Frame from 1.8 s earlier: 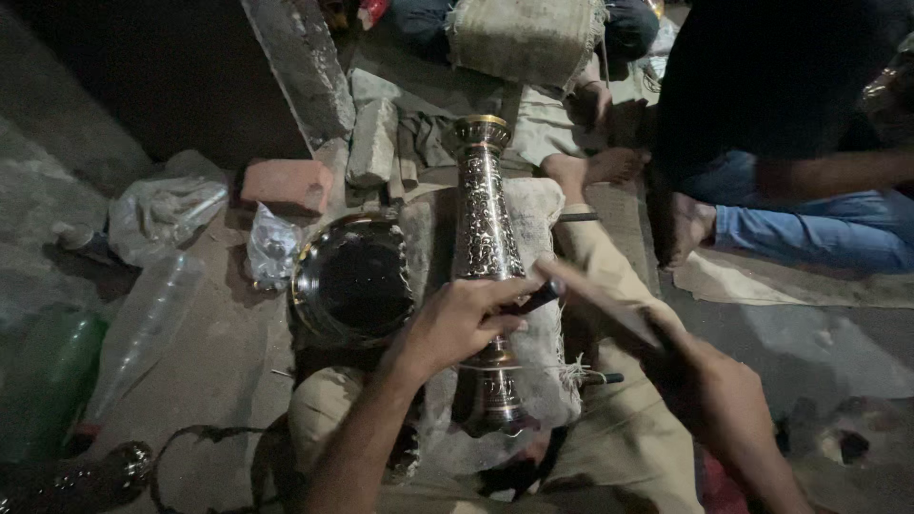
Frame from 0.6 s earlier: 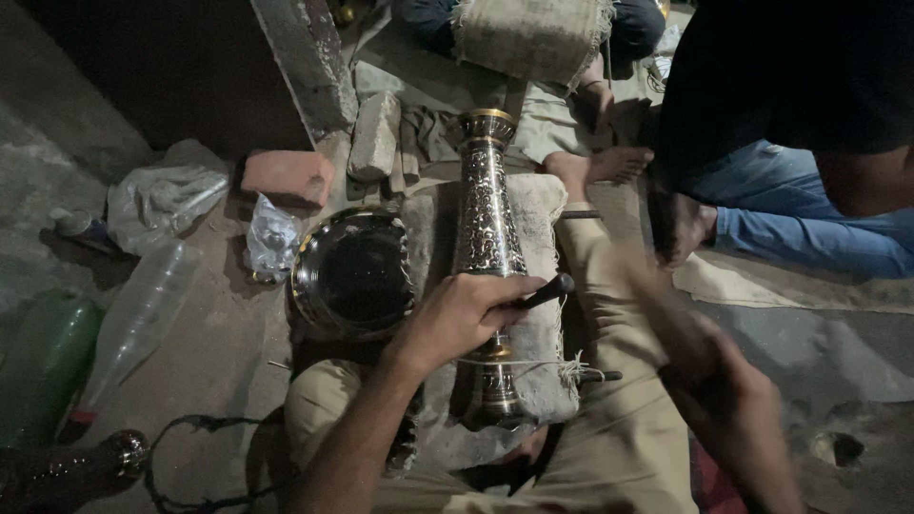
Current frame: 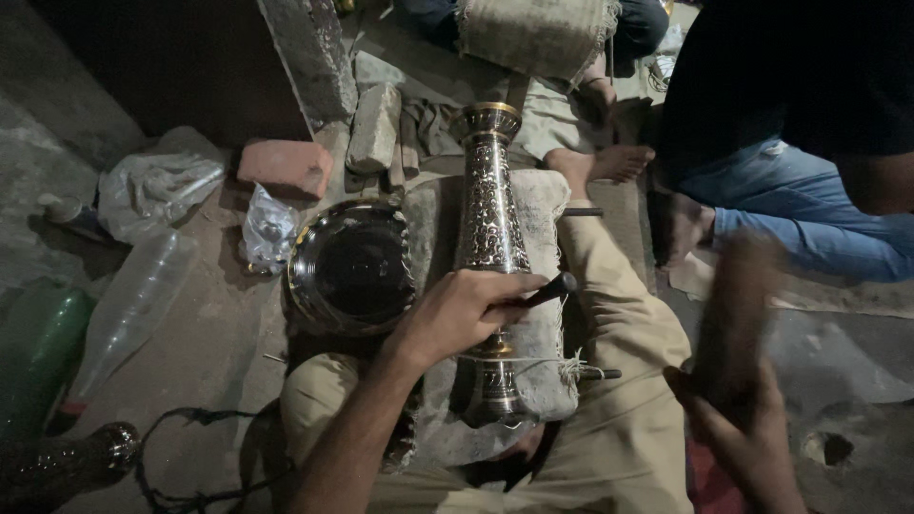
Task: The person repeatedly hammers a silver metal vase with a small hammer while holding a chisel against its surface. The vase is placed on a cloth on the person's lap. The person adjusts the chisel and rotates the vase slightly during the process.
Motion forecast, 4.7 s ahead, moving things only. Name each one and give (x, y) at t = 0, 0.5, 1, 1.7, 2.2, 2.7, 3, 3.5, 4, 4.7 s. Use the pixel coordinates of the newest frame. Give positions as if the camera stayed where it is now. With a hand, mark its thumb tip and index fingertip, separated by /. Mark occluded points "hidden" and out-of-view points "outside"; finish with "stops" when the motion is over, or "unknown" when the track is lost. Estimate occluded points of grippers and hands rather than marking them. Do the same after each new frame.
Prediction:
dark metal chisel: (547, 293) (558, 313) (438, 335) (526, 281) (520, 282) (524, 285) (526, 288) (531, 295) (443, 316) (513, 289)
wooden stick mallet: (733, 326) (712, 413) (460, 478) (652, 291) (652, 280) (649, 270) (661, 290) (629, 321) (488, 469) (595, 284)
left hand: (525, 319)/(548, 279) (521, 325)/(558, 299) (477, 348)/(459, 322) (521, 314)/(529, 271) (516, 313)/(524, 271) (517, 313)/(528, 273) (512, 313)/(528, 276) (513, 317)/(537, 280) (477, 339)/(459, 302) (510, 320)/(511, 278)
right hand: (680, 387)/(707, 348) (670, 401)/(700, 370) (558, 455)/(534, 426) (642, 340)/(663, 305) (658, 340)/(671, 292) (660, 338)/(671, 289) (662, 345)/(680, 299) (681, 368)/(702, 326) (565, 452)/(548, 415) (628, 353)/(648, 308)

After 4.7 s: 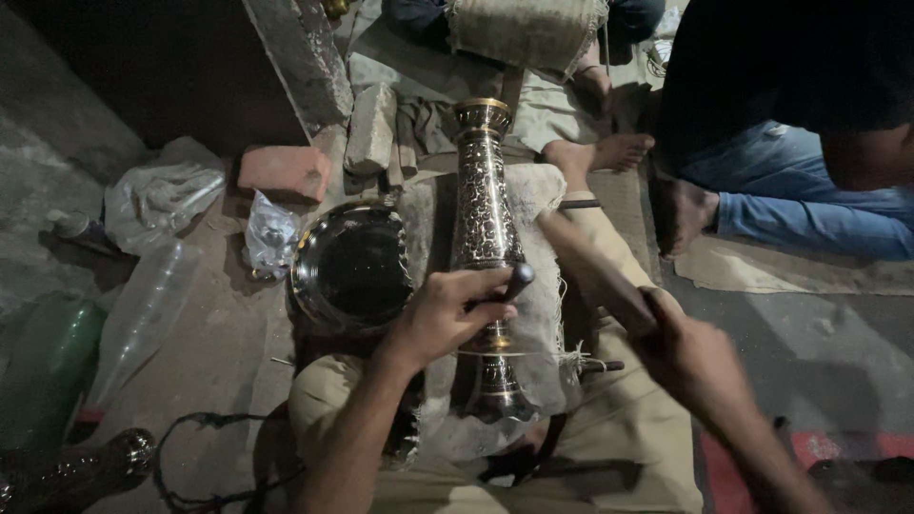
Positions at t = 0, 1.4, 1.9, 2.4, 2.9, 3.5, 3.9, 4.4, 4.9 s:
dark metal chisel: (516, 284) (516, 286) (518, 291) (541, 291) (539, 285) (534, 290) (539, 291) (548, 302) (449, 314)
wooden stick mallet: (600, 276) (599, 284) (705, 290) (600, 310) (669, 286) (615, 304) (661, 323) (698, 361) (521, 436)
left hand: (513, 315)/(514, 273) (507, 312)/(519, 275) (507, 315)/(525, 279) (528, 316)/(544, 272) (520, 315)/(537, 275) (514, 313)/(537, 279) (515, 316)/(538, 282) (505, 318)/(545, 289) (478, 335)/(467, 298)
right hand: (635, 343)/(655, 297) (670, 335)/(669, 279) (686, 353)/(721, 320) (636, 380)/(652, 325) (632, 360)/(658, 319) (638, 363)/(658, 321) (646, 371)/(673, 327) (652, 389)/(676, 367) (574, 443)/(568, 405)

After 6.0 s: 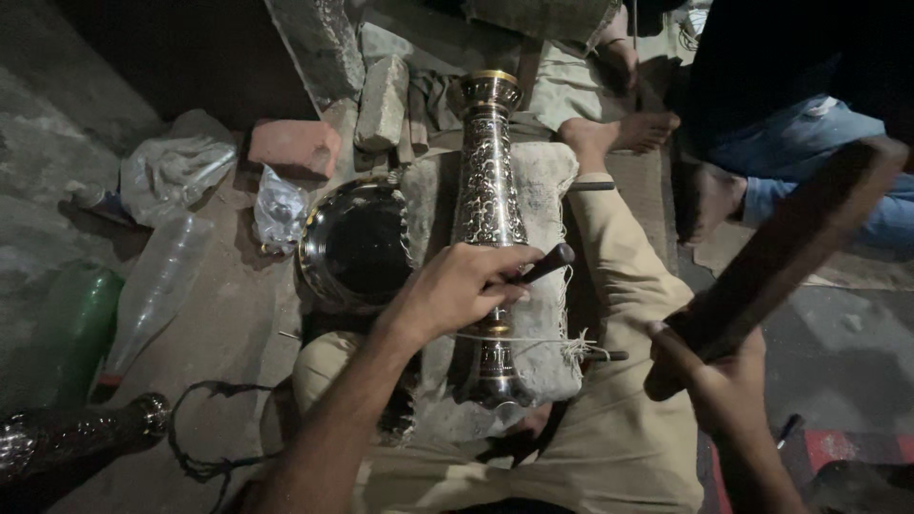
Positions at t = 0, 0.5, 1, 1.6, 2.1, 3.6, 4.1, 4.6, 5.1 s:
dark metal chisel: (544, 266) (542, 266) (544, 270) (538, 274) (545, 303) (533, 262) (533, 264) stops
wooden stick mallet: (778, 261) (639, 269) (628, 275) (665, 293) (643, 344) (673, 240) (631, 254) (620, 261) (637, 282)
left hand: (529, 297)/(541, 253) (523, 297)/(541, 255) (525, 297)/(542, 257) (522, 303)/(539, 260) (506, 313)/(543, 293) (530, 295)/(535, 248) (527, 295)/(536, 251) (527, 296)/(536, 256) (521, 300)/(539, 259)
right hand: (656, 323)/(689, 295) (641, 341)/(659, 293) (652, 342)/(674, 292) (676, 364)/(695, 317) (656, 399)/(688, 362) (672, 321)/(695, 274) (669, 320)/(683, 265) (673, 325)/(682, 270) (698, 337)/(720, 291)

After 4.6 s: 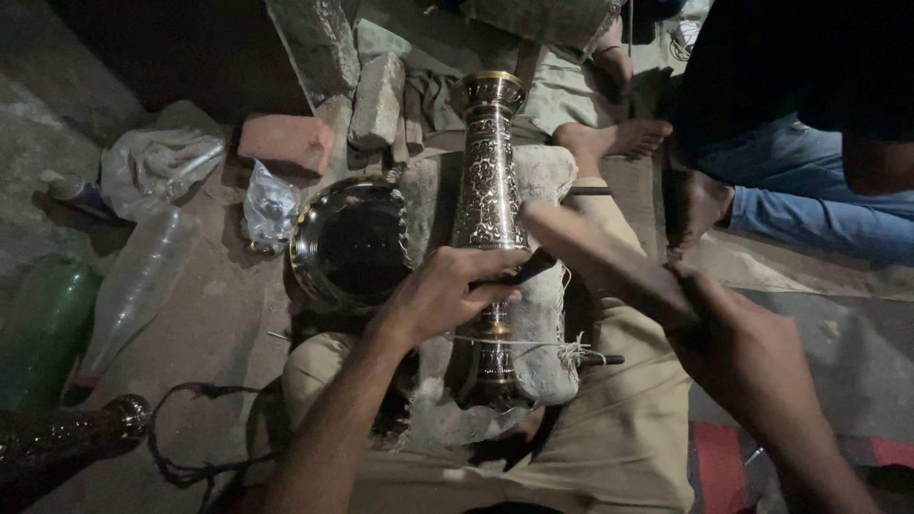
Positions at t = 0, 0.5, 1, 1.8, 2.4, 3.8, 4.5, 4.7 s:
dark metal chisel: (530, 268) (530, 272) (538, 292) (536, 276) (540, 276) (557, 300) (516, 313) (522, 312)
wooden stick mallet: (611, 266) (627, 286) (686, 331) (620, 298) (642, 293) (657, 366) (608, 300) (685, 262)
left hand: (520, 299)/(530, 259) (514, 303)/(532, 262) (505, 307)/(543, 278) (520, 295)/(540, 258) (517, 301)/(540, 266) (507, 309)/(547, 289) (512, 351)/(520, 313) (515, 353)/(516, 306)
right hand: (662, 329)/(671, 276) (686, 341)/(707, 296) (678, 370)/(701, 322) (625, 352)/(651, 321) (629, 358)/(660, 311) (650, 412)/(688, 368) (656, 358)/(669, 314) (669, 338)/(692, 272)

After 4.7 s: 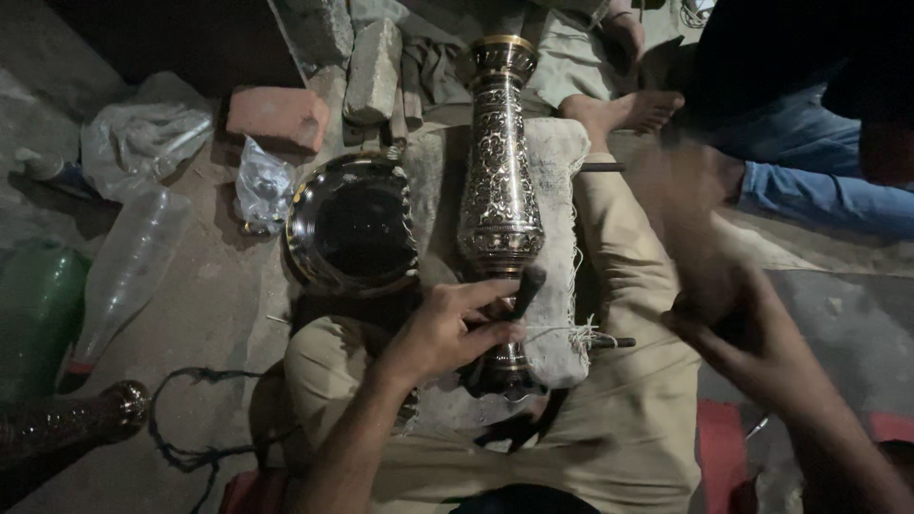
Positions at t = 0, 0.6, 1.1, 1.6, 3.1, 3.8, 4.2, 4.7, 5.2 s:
dark metal chisel: (526, 293) (530, 298) (531, 299) (537, 305) (550, 305) (536, 299) stops
wooden stick mallet: (693, 240) (656, 247) (629, 264) (637, 275) (729, 308) (669, 260) (635, 293) (646, 270) (652, 279)
left hand: (519, 334)/(520, 286) (525, 336)/(530, 291) (528, 338)/(541, 295) (528, 341)/(543, 299) (543, 343)/(557, 292) (525, 335)/(528, 296) (513, 339)/(513, 318) (518, 339)/(526, 303) (519, 339)/(528, 310)
right hand: (674, 317)/(699, 250) (695, 306)/(686, 244) (691, 317)/(674, 246) (702, 302)/(686, 245) (755, 377)/(768, 303) (645, 330)/(664, 283) (659, 341)/(673, 281) stops

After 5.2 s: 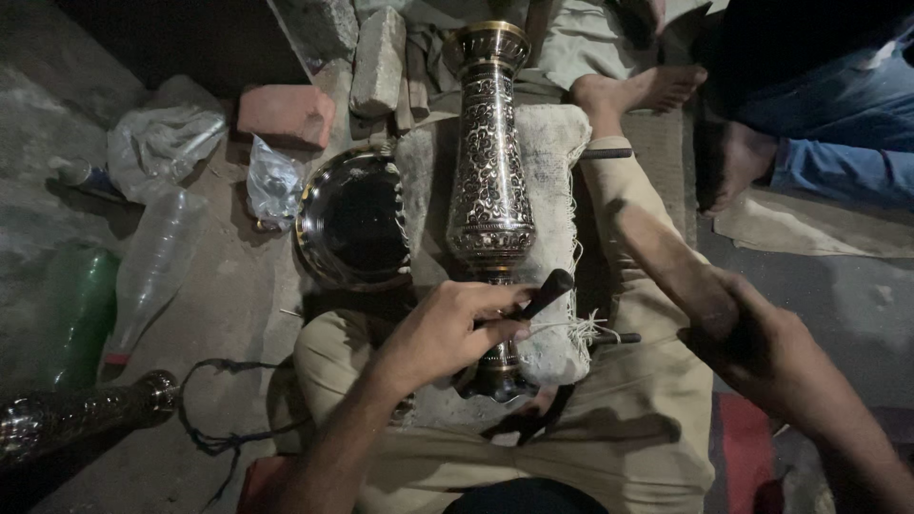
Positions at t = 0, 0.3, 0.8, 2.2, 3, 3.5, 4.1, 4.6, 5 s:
wooden stick mallet: (674, 267) (653, 294) (672, 301) (626, 272) (665, 254) (648, 269) (679, 273) (674, 311) (744, 319)
left hand: (528, 331)/(538, 302) (525, 334)/(539, 289) (538, 341)/(549, 295) (529, 334)/(536, 281) (525, 331)/(535, 283) (528, 334)/(537, 284) (528, 337)/(538, 284) (534, 341)/(550, 285) (533, 349)/(553, 290)
right hand: (683, 337)/(697, 274) (711, 342)/(709, 280) (717, 360)/(727, 297) (632, 348)/(654, 299) (680, 342)/(700, 255) (689, 344)/(688, 256) (699, 348)/(710, 259) (762, 387)/(753, 313) (748, 404)/(758, 315)

